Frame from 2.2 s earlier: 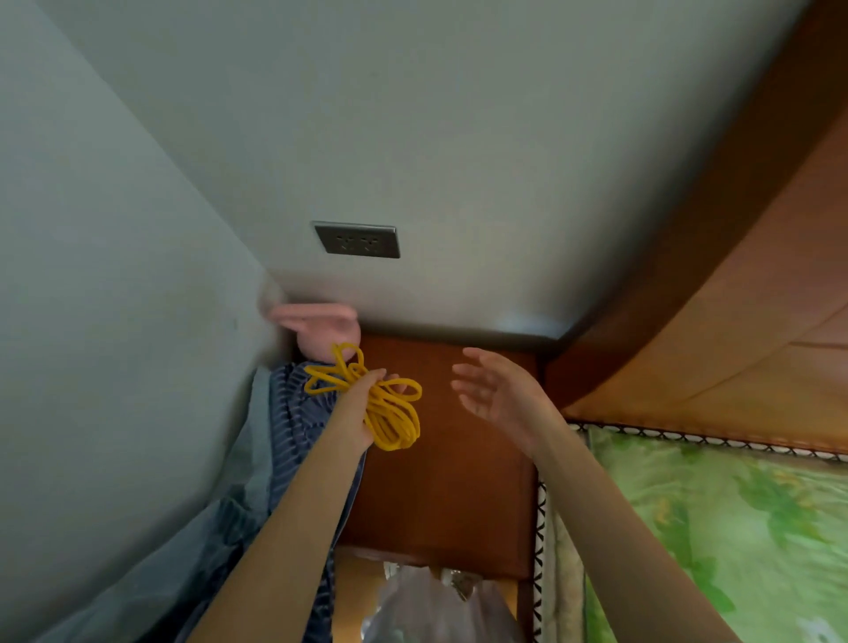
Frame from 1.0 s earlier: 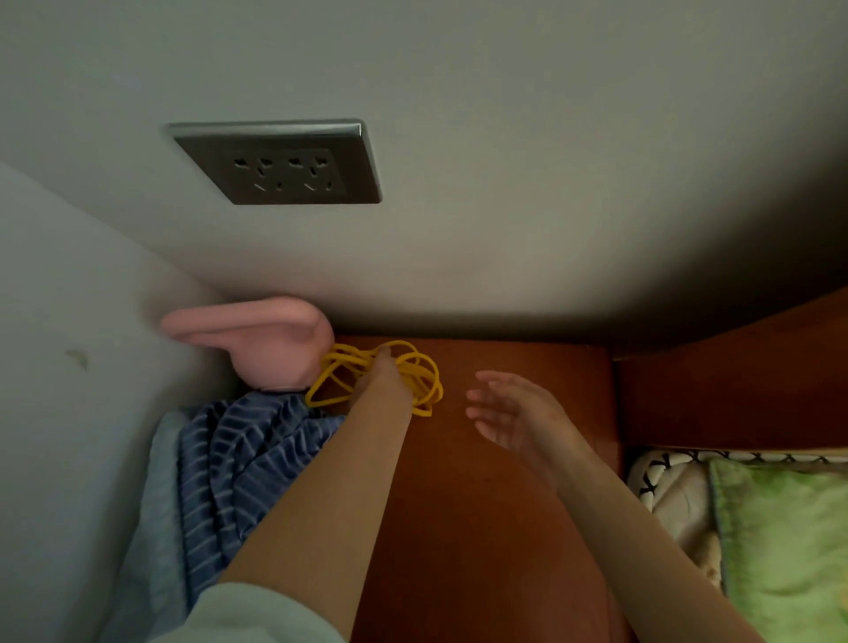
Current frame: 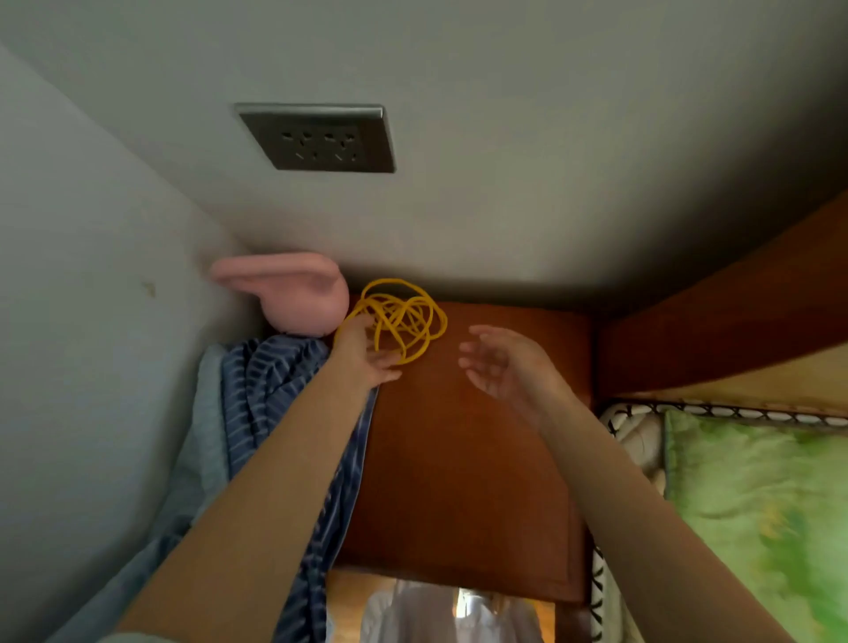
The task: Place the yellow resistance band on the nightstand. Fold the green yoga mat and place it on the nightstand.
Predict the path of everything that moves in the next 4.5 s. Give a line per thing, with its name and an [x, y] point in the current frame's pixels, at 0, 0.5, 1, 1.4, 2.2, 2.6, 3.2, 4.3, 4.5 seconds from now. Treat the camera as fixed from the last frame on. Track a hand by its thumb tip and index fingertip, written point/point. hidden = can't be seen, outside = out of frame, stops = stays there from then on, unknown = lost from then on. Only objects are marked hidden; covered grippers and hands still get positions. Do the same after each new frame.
left hand: [379, 322]/[383, 337] [321, 405]/[358, 365] unknown
right hand: [478, 340]/[466, 331] [647, 414]/[610, 391] unknown

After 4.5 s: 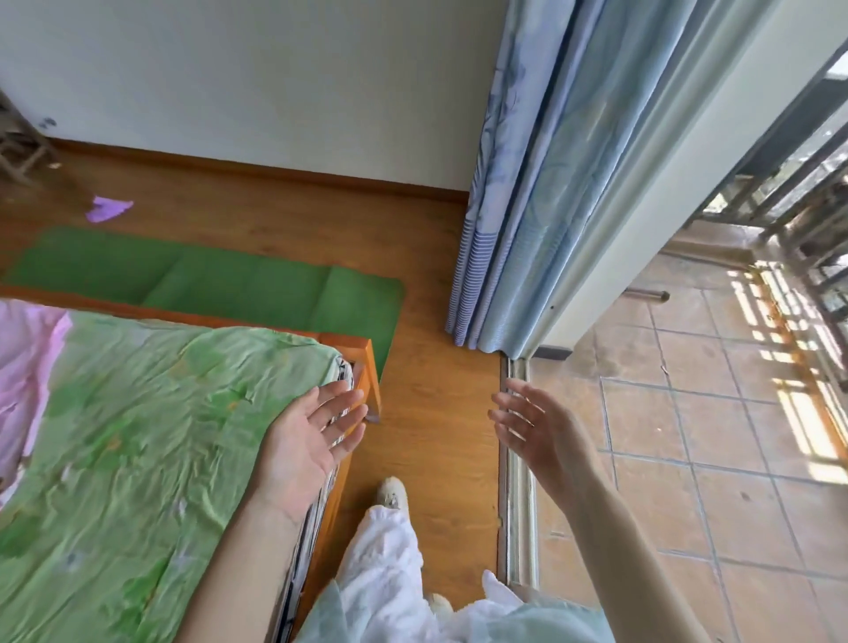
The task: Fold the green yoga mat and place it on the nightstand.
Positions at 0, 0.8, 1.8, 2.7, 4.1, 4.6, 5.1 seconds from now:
left hand: [322, 387]/[351, 385] [334, 159]/[352, 158] [365, 79]/[375, 70] [337, 23]/[346, 22] outside outside outside
right hand: [515, 389]/[501, 383] [451, 157]/[439, 154] [431, 53]/[423, 51] [404, 18]/[399, 20] outside outside outside

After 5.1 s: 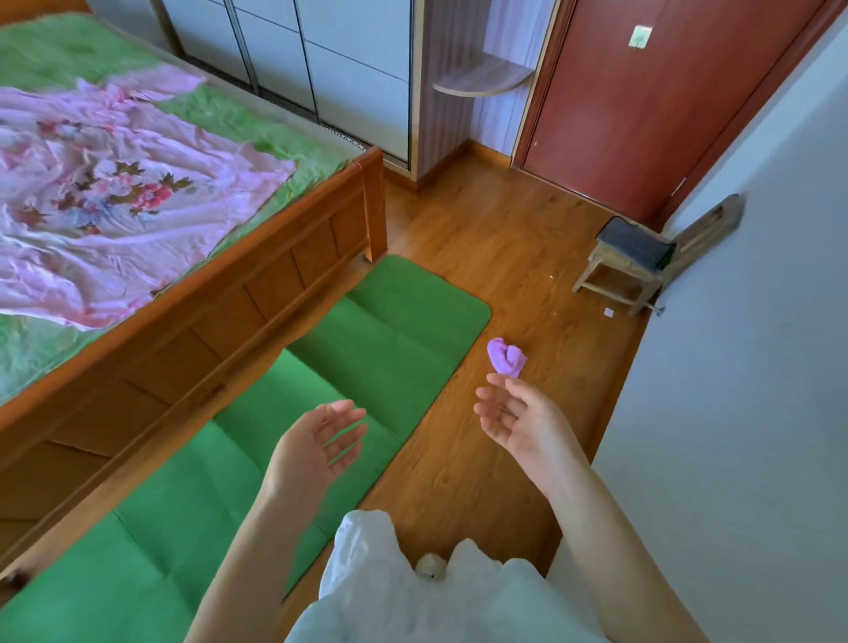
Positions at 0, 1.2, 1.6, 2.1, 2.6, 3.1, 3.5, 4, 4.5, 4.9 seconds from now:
left hand: [334, 408]/[354, 405] [404, 232]/[416, 226] [407, 217]/[418, 209] [382, 253]/[392, 243] [330, 307]/[339, 295] [324, 386]/[325, 374] [334, 415]/[332, 411] [348, 454]/[347, 449] [356, 459]/[354, 454] [410, 447]/[383, 428]
right hand: [502, 380]/[484, 376] [510, 224]/[499, 223] [500, 186]/[489, 186] [457, 186]/[447, 189] [400, 240]/[392, 242] [365, 317]/[358, 320] [357, 365]/[352, 369] [357, 411]/[354, 415] [375, 409]/[373, 410] [405, 437]/[384, 427]

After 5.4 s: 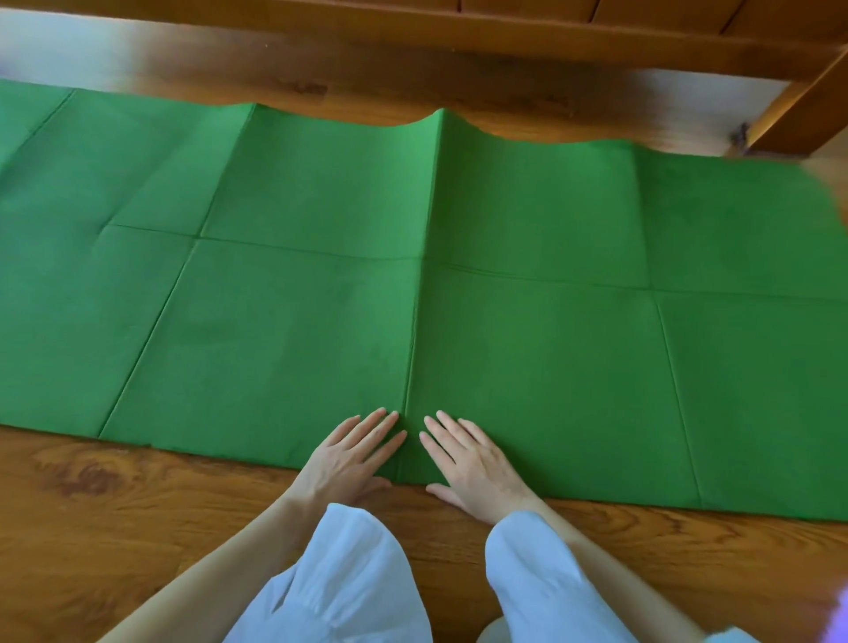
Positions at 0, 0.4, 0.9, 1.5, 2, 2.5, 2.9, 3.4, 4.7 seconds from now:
green and blue foldable yoga mat: [384, 265] [383, 264] [387, 220] [395, 188] [415, 179] [417, 190] [415, 210] [413, 210] [456, 290]
left hand: [389, 478]/[404, 420] [308, 430]/[372, 384] [293, 279]/[319, 237] [248, 142]/[281, 84] [359, 157]/[342, 92] [382, 223]/[364, 186] [378, 225]/[364, 229] [382, 279]/[377, 230] [388, 377]/[427, 336]
right hand: [429, 498]/[427, 439] [468, 426]/[444, 413] [489, 272]/[480, 266] [518, 123]/[531, 104] [485, 135]/[492, 68] [455, 239]/[475, 172] [459, 245]/[456, 212] [469, 290]/[467, 242] [546, 371]/[514, 324]

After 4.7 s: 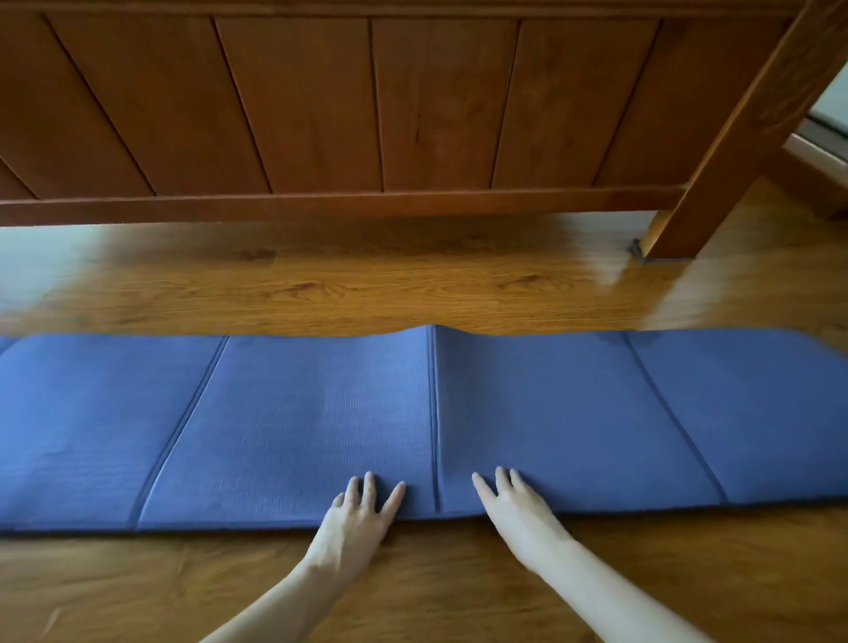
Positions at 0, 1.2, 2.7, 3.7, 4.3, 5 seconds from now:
green and blue foldable yoga mat: [417, 424] [429, 429] [198, 432] [206, 428] [205, 414] [208, 415]
left hand: [355, 544]/[391, 488] [420, 488]/[416, 465] [248, 410]/[202, 363] [147, 469]/[157, 432] [245, 446]/[232, 410] [256, 484]/[234, 430]
right hand: [520, 509]/[477, 460] [653, 454]/[666, 468] [260, 558]/[246, 488] [363, 523]/[347, 459] [315, 466]/[306, 429] [316, 461]/[320, 443]

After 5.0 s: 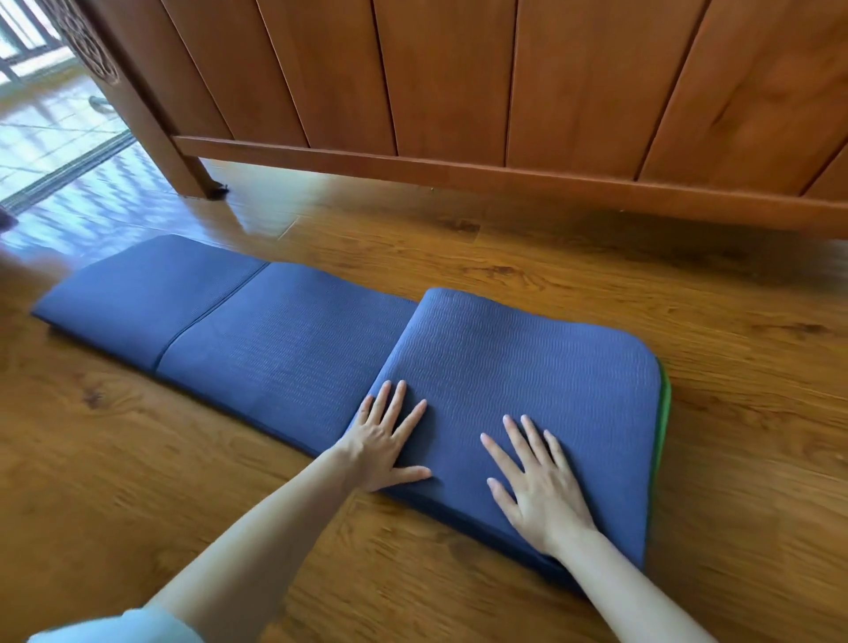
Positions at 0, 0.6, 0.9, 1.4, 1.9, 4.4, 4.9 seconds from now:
green and blue foldable yoga mat: [404, 378] [384, 377] [383, 376] [383, 354] [434, 316] [194, 369] [213, 362]
left hand: [435, 464]/[419, 398] [400, 521]/[406, 426] [390, 516]/[400, 428] [362, 429]/[379, 347] [507, 299]/[552, 188] [99, 407]/[126, 427] [133, 386]/[138, 396]
right hand: [495, 464]/[495, 441] [438, 547]/[444, 458] [459, 519]/[447, 444] [472, 453]/[466, 397] [648, 403]/[676, 339] [227, 389]/[231, 372] [293, 417]/[314, 413]

